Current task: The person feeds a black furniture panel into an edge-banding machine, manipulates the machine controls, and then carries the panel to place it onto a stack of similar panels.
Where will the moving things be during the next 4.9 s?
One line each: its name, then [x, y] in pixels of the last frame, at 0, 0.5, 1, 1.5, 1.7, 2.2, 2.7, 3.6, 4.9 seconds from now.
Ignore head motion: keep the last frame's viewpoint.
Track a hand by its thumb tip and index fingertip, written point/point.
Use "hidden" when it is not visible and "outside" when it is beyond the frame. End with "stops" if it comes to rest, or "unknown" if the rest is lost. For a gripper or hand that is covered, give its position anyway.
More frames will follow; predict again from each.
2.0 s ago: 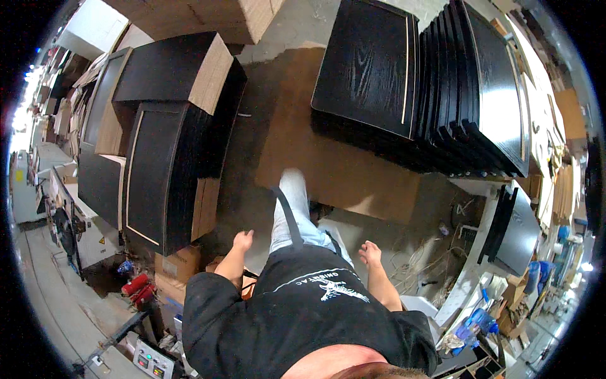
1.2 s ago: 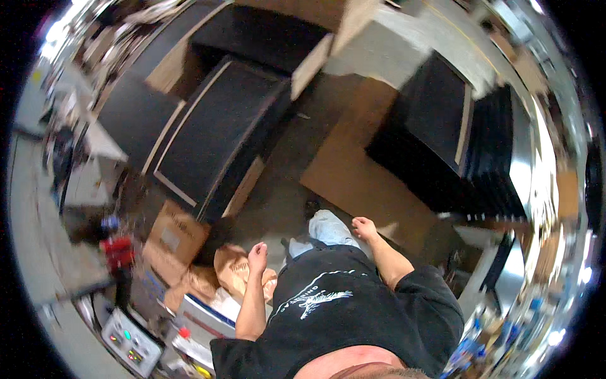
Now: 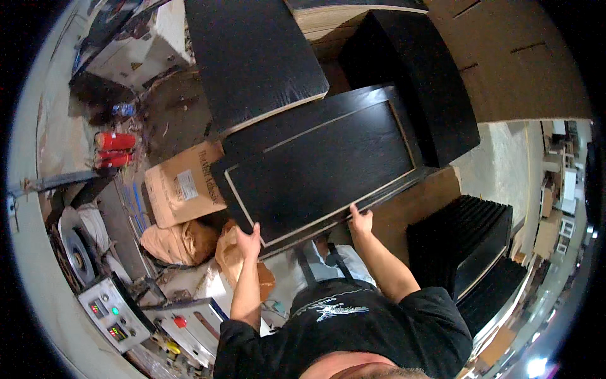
black wood-grain furniture panel: [322, 171] [301, 187] [309, 236] [353, 287] [351, 287] [317, 350] [319, 369] [302, 338] [283, 335]
left hand: [258, 223]/[244, 221] [211, 223]/[217, 227] [189, 302]/[184, 281] [261, 366]/[260, 348] [269, 355]/[274, 339] [319, 378]/[321, 368] [373, 370]/[373, 359] [388, 338]/[388, 328] [304, 361]/[302, 353]
right hand: [355, 207]/[362, 213] [395, 161]/[407, 161] [453, 178]/[438, 173] [475, 197]/[460, 183] [468, 199]/[451, 184] [352, 249]/[326, 236] [259, 326]/[258, 312] [377, 319]/[376, 307] [369, 299]/[368, 285]

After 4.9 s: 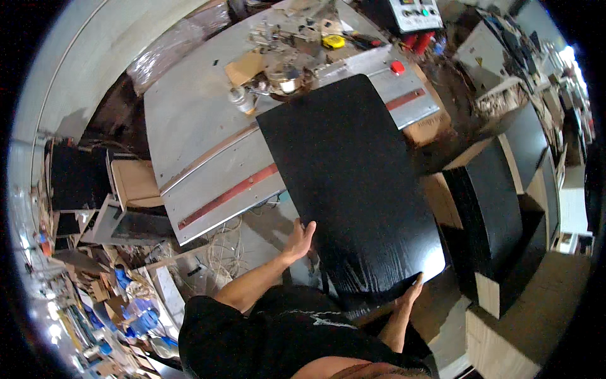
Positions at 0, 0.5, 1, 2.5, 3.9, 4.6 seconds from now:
black wood-grain furniture panel: [352, 189] [365, 199] [364, 207] [357, 180] [348, 194] [348, 188]
left hand: [311, 225]/[303, 221] [395, 69]/[391, 60] [403, 18]/[406, 6] [293, 138]/[270, 123] outside [277, 139]/[264, 123]
right hand: [422, 275]/[418, 273] [434, 269]/[429, 270] [435, 274]/[425, 278] [439, 261]/[436, 261] [446, 264]/[439, 265] [431, 282]/[421, 278]

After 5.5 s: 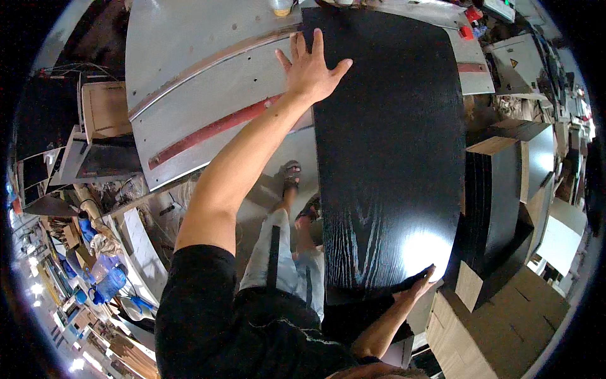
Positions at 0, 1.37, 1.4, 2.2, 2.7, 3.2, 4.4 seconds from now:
black wood-grain furniture panel: [390, 147] [314, 146] [312, 146] [268, 158] [278, 164] [310, 128] [296, 102]
left hand: [348, 65]/[314, 30] [228, 31]/[223, 23] [225, 33]/[220, 25] [234, 35]/[224, 28] [203, 194]/[174, 172] [310, 215]/[297, 225] [283, 171]/[296, 186]
right hand: [435, 267]/[435, 264] [390, 283]/[399, 287] [389, 283]/[398, 287] [366, 284]/[382, 287] [391, 264]/[405, 265] [461, 169]/[470, 172] [438, 112]/[446, 98]

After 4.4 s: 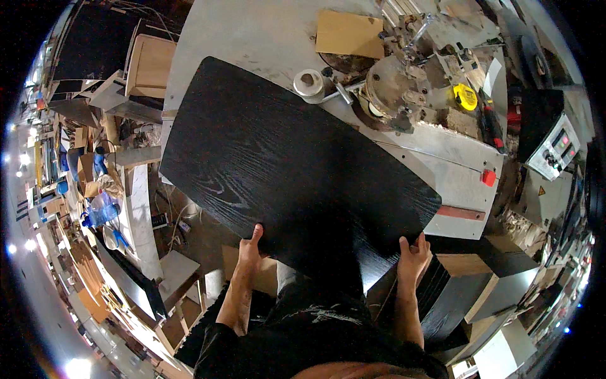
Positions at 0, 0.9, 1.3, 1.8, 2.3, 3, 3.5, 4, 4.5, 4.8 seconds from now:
black wood-grain furniture panel: [294, 175] [252, 152] [238, 146] [219, 134] [215, 146] [242, 174] [242, 171] [235, 175] [218, 184] [212, 185]
left hand: [258, 224]/[267, 232] [214, 197]/[222, 224] [196, 189]/[210, 210] [130, 117]/[129, 119] [129, 148]/[132, 148] [154, 238]/[165, 242] [183, 269]/[193, 267] [195, 278]/[205, 277] [207, 287]/[218, 282] [216, 289]/[230, 274]
right hand: [403, 238]/[421, 229] [365, 202]/[381, 194] [339, 192]/[361, 182] [311, 172]/[332, 164] [292, 162]/[313, 148] [362, 213]/[370, 212] [338, 168]/[350, 177] [318, 139]/[331, 151] [295, 119]/[313, 127] [270, 110]/[284, 90]

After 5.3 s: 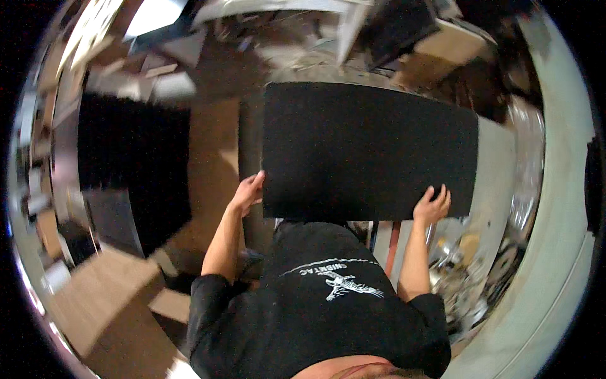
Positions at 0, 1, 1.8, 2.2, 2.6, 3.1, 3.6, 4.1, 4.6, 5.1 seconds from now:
black wood-grain furniture panel: [369, 150] [361, 152] [395, 153] [393, 151] [388, 148] [395, 148] [371, 154] [162, 204] [96, 250] [105, 354]
left hand: [262, 171]/[267, 182] [273, 209]/[263, 206] [267, 129]/[266, 140] [265, 130]/[265, 142] [260, 131]/[263, 141] [277, 109]/[286, 117] [269, 104]/[271, 112] [144, 303]/[134, 276] [157, 332]/[145, 331] [155, 355]/[159, 355]
right hand: [432, 188]/[444, 185] [430, 187]/[447, 185] [462, 208]/[475, 214] [470, 211]/[470, 221] [465, 207]/[464, 220] [464, 204]/[451, 199] [497, 191]/[490, 176] [394, 105]/[334, 58] [127, 162]/[123, 154] [76, 310]/[70, 293]

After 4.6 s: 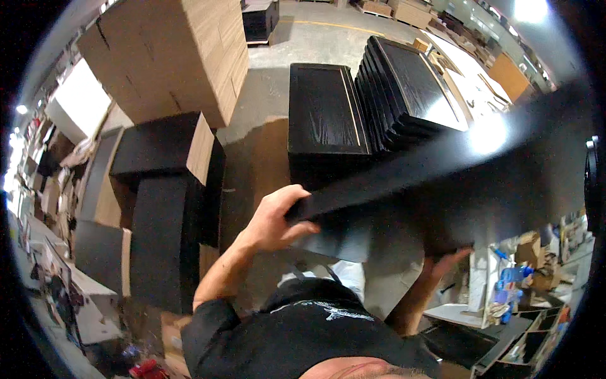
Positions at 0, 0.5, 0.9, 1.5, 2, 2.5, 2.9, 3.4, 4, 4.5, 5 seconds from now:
black wood-grain furniture panel: [440, 194] [218, 40] [280, 61] [291, 100] [322, 109] [326, 110] [325, 112] [325, 110] [323, 109] [329, 118] [328, 117]
left hand: [315, 228]/[311, 201] [195, 148]/[188, 150] [194, 116]/[161, 109] [236, 93]/[220, 106] [276, 121]/[276, 136] [290, 122]/[289, 137] [294, 124]/[292, 139] [297, 124]/[289, 140] [284, 135]/[278, 143] [297, 162]/[300, 166] [295, 160]/[298, 167]
right hand: [472, 245]/[464, 223] [334, 51]/[342, 47] [260, 62]/[259, 43] [325, 137]/[313, 148] [359, 114]/[357, 120] [365, 116]/[362, 121] [364, 117]/[366, 126] [364, 116]/[366, 123] [367, 132]/[372, 137] stops

